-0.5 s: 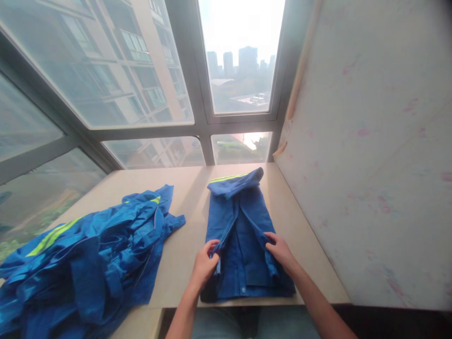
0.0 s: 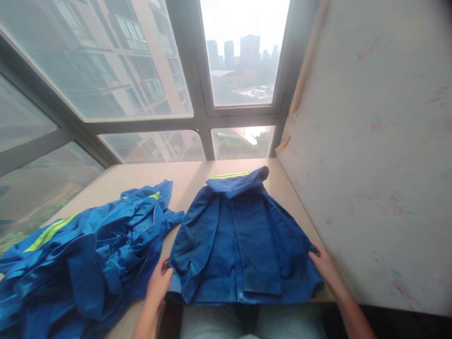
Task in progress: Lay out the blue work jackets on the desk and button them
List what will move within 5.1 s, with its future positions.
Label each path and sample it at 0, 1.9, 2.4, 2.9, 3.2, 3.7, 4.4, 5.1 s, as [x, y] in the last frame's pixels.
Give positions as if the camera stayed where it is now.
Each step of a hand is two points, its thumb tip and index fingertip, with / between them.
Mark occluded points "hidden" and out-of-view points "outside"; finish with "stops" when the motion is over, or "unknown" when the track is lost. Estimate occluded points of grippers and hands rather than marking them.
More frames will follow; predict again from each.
blue work jacket with yellow stripes: [240, 240] [235, 233] [234, 234] [236, 228] [236, 228] [236, 228] [238, 225] [242, 226]
left hand: [171, 268]/[171, 259] [222, 256]/[227, 248] [241, 276]/[242, 262] [236, 278]/[242, 261] [246, 274]/[250, 259] [236, 282]/[240, 272] [243, 277]/[248, 260] [240, 257]/[244, 246]
right hand: [311, 252]/[306, 245] [317, 246]/[319, 232] [253, 223]/[255, 215] unknown

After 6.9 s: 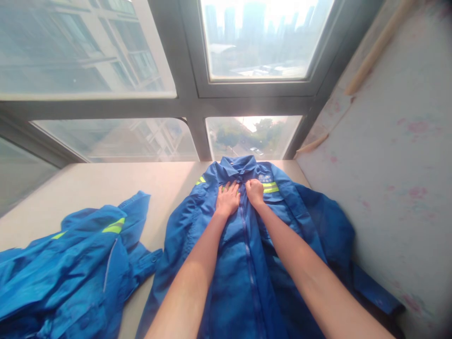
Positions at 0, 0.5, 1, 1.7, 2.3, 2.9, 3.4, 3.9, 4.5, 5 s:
blue work jacket with yellow stripes: [249, 247] [248, 246] [248, 247] [248, 245] [247, 242] [246, 242] [247, 241] [247, 243] [250, 258] [255, 282]
left hand: [240, 194]/[240, 184] [239, 194]/[239, 184] [239, 192]/[235, 182] [238, 192]/[234, 182] [236, 185]/[239, 177] [236, 180]/[239, 169] [235, 179]/[236, 168] [236, 181]/[239, 170] [241, 177]/[242, 173] [254, 281]/[257, 261]
right hand: [249, 181]/[247, 186] [240, 183]/[239, 183] [252, 178]/[253, 180] [243, 183]/[241, 181] [241, 179]/[239, 177] [239, 177]/[237, 174] [239, 174]/[237, 172] [239, 184]/[238, 185] outside outside

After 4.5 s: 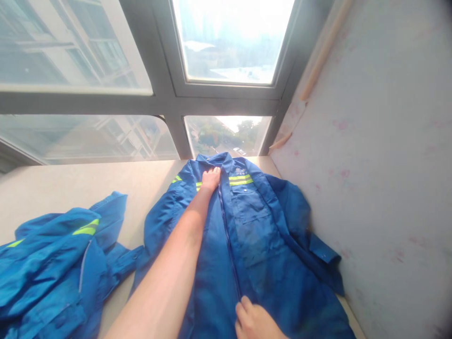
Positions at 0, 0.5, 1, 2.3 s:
blue work jacket with yellow stripes: [230, 243] [232, 256] [233, 256] [234, 260]
left hand: [221, 173]/[222, 170] [234, 263]/[236, 246] [233, 257]/[234, 238] [234, 258]/[235, 239]
right hand: [233, 316]/[239, 320] [244, 312]/[243, 323] outside outside

